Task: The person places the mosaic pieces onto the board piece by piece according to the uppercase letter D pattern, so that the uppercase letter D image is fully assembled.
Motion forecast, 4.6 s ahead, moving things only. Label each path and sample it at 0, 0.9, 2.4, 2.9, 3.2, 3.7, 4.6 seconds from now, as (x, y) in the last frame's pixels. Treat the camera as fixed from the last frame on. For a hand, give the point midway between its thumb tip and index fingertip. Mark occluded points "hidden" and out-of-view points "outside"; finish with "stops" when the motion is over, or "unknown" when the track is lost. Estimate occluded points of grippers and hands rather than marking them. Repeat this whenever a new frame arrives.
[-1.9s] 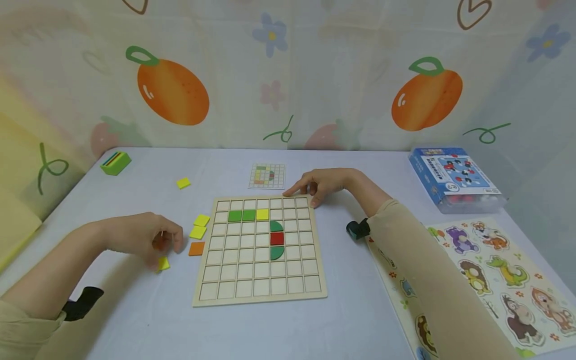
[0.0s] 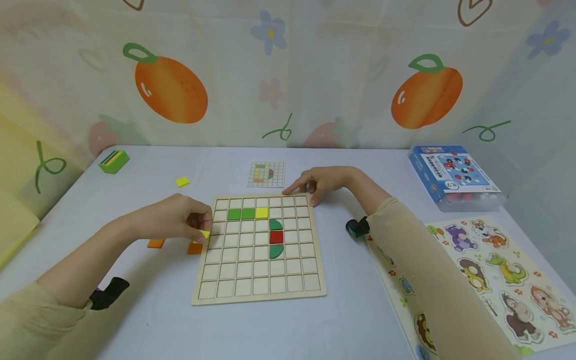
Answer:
yellow quarter-circle tile: (205, 234) (260, 267) stops
left hand: (201, 239) (260, 263) (257, 264) (259, 268) (258, 265) (258, 265) (185, 214)

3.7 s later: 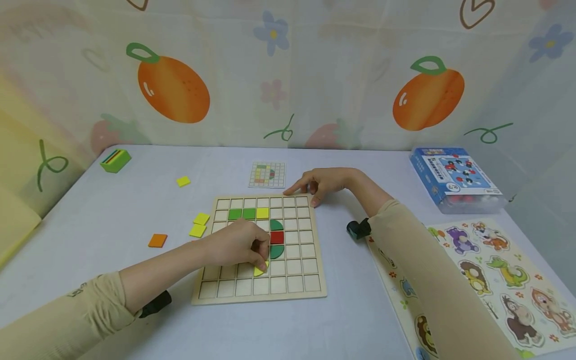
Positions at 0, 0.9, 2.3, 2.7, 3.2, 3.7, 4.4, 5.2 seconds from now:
orange square tile: (157, 240) (157, 240) (161, 237) (172, 231) (202, 233) (232, 243) (245, 267) (244, 270)
left hand: (259, 265) (187, 214) (159, 237) (172, 229) (202, 233) (232, 242) (247, 262) (244, 264)

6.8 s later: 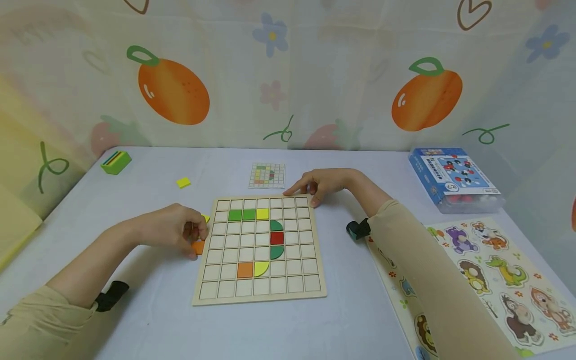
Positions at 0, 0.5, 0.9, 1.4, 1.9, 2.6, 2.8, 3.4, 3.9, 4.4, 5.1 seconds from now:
orange square tile: (198, 247) (199, 247) (197, 245) (210, 242) (229, 263) (228, 271) stops
left hand: (195, 250) (194, 249) (194, 246) (209, 241) (226, 259) (226, 268) (226, 268) (226, 268) (226, 265) (195, 224) (199, 222)

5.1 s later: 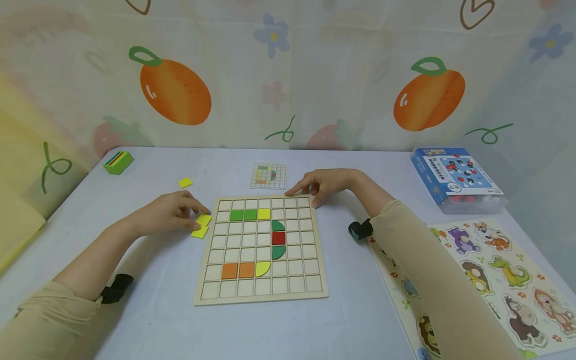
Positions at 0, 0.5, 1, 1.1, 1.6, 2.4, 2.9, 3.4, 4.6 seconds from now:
yellow square tile: (203, 219) (201, 219) (198, 213) (203, 216) (230, 249) (231, 255) stops
left hand: (201, 222) (198, 222) (194, 214) (201, 216) (227, 247) (228, 253) (227, 253) (216, 235) (197, 232)

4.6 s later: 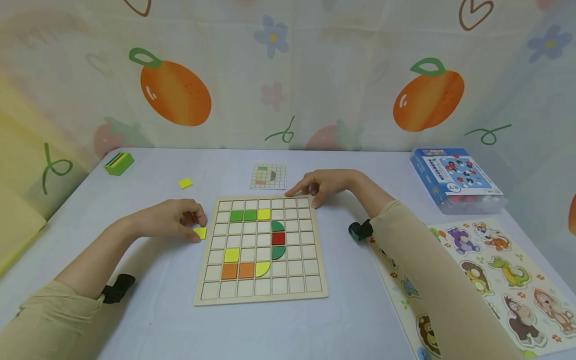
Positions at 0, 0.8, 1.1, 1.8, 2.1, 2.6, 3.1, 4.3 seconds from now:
yellow square tile: (200, 233) (199, 230) (210, 227) (233, 240) stops
left hand: (197, 233) (195, 227) (206, 225) (230, 237) (229, 238) (228, 239) (229, 240) (181, 179)

